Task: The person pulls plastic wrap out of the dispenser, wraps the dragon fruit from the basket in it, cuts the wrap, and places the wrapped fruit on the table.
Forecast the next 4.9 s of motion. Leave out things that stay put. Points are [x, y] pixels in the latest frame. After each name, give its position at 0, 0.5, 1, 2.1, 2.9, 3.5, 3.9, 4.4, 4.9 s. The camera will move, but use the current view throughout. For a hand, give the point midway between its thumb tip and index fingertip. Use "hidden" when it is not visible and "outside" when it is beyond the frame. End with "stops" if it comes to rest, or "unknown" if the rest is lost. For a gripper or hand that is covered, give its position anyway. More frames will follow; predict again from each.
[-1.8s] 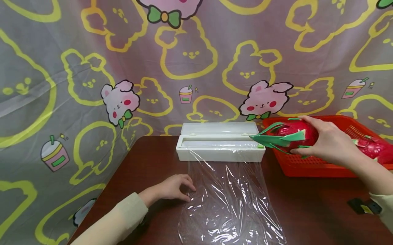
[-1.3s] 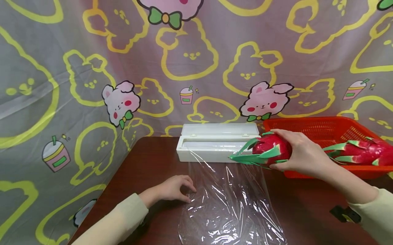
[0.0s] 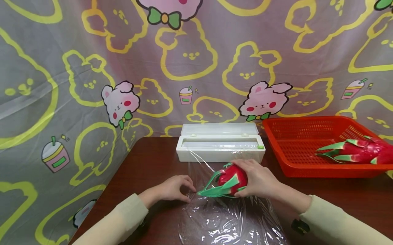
left hand: [193, 198] [193, 198] [192, 198] [191, 197] [191, 197] [190, 197] [189, 195] [187, 196] [191, 214]
right hand: [233, 179] [230, 181] [234, 180] [234, 178] [233, 174] [233, 172] [239, 170] [253, 177] [265, 202]

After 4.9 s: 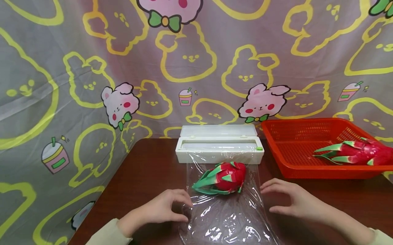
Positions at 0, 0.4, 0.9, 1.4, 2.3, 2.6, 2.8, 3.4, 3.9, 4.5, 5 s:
clear plastic wrap sheet: [225, 201] [225, 201] [225, 201] [225, 201] [225, 200] [226, 198] [226, 196] [226, 188] [225, 179] [222, 174] [223, 174]
left hand: [190, 215] [191, 233] [188, 239] [187, 243] [188, 234] [190, 225] [190, 217] [190, 200] [190, 186] [191, 173] [193, 168]
right hand: [264, 203] [269, 226] [273, 240] [274, 243] [272, 232] [273, 225] [272, 218] [269, 196] [265, 178] [248, 160] [239, 157]

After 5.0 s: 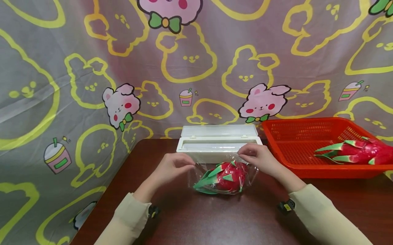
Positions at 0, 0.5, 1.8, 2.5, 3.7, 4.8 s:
left hand: [194, 168] [206, 160] [218, 167] [215, 164] [216, 179] [215, 168]
right hand: [239, 156] [233, 159] [233, 164] [233, 166] [232, 165] [231, 162]

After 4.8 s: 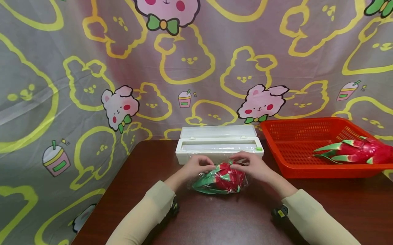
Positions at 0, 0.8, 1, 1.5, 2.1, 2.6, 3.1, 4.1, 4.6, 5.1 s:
left hand: [214, 169] [213, 167] [218, 175] [219, 177] [216, 175] [215, 173] [215, 174] [216, 172] stops
right hand: [230, 163] [227, 166] [227, 166] [227, 166] [237, 163] [247, 177] [245, 180] [247, 171] [244, 166] [236, 171]

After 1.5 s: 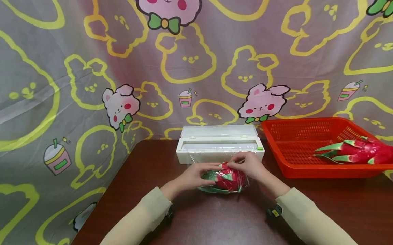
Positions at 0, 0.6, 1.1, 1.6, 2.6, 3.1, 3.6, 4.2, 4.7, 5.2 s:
red dragon fruit with green leaves: [225, 178] [225, 176] [224, 175] [225, 175] [225, 173] [225, 173] [224, 172] [223, 170] stops
left hand: [219, 176] [217, 175] [215, 173] [216, 173] [216, 171] [216, 170] [216, 169] [216, 165] [218, 164] [201, 169]
right hand: [228, 165] [238, 163] [248, 177] [246, 179] [248, 171] [245, 165] [237, 171] [233, 168] stops

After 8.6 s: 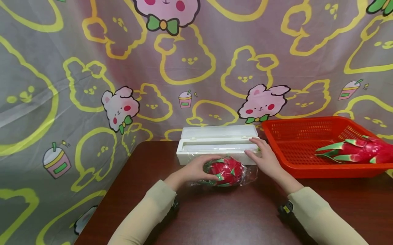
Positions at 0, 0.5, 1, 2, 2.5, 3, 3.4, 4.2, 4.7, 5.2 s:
left hand: [221, 169] [221, 169] [221, 167] [217, 168] [218, 170] [224, 151] [231, 143] [248, 147] [255, 149] [261, 149]
right hand: [248, 146] [252, 147] [255, 147] [257, 149] stops

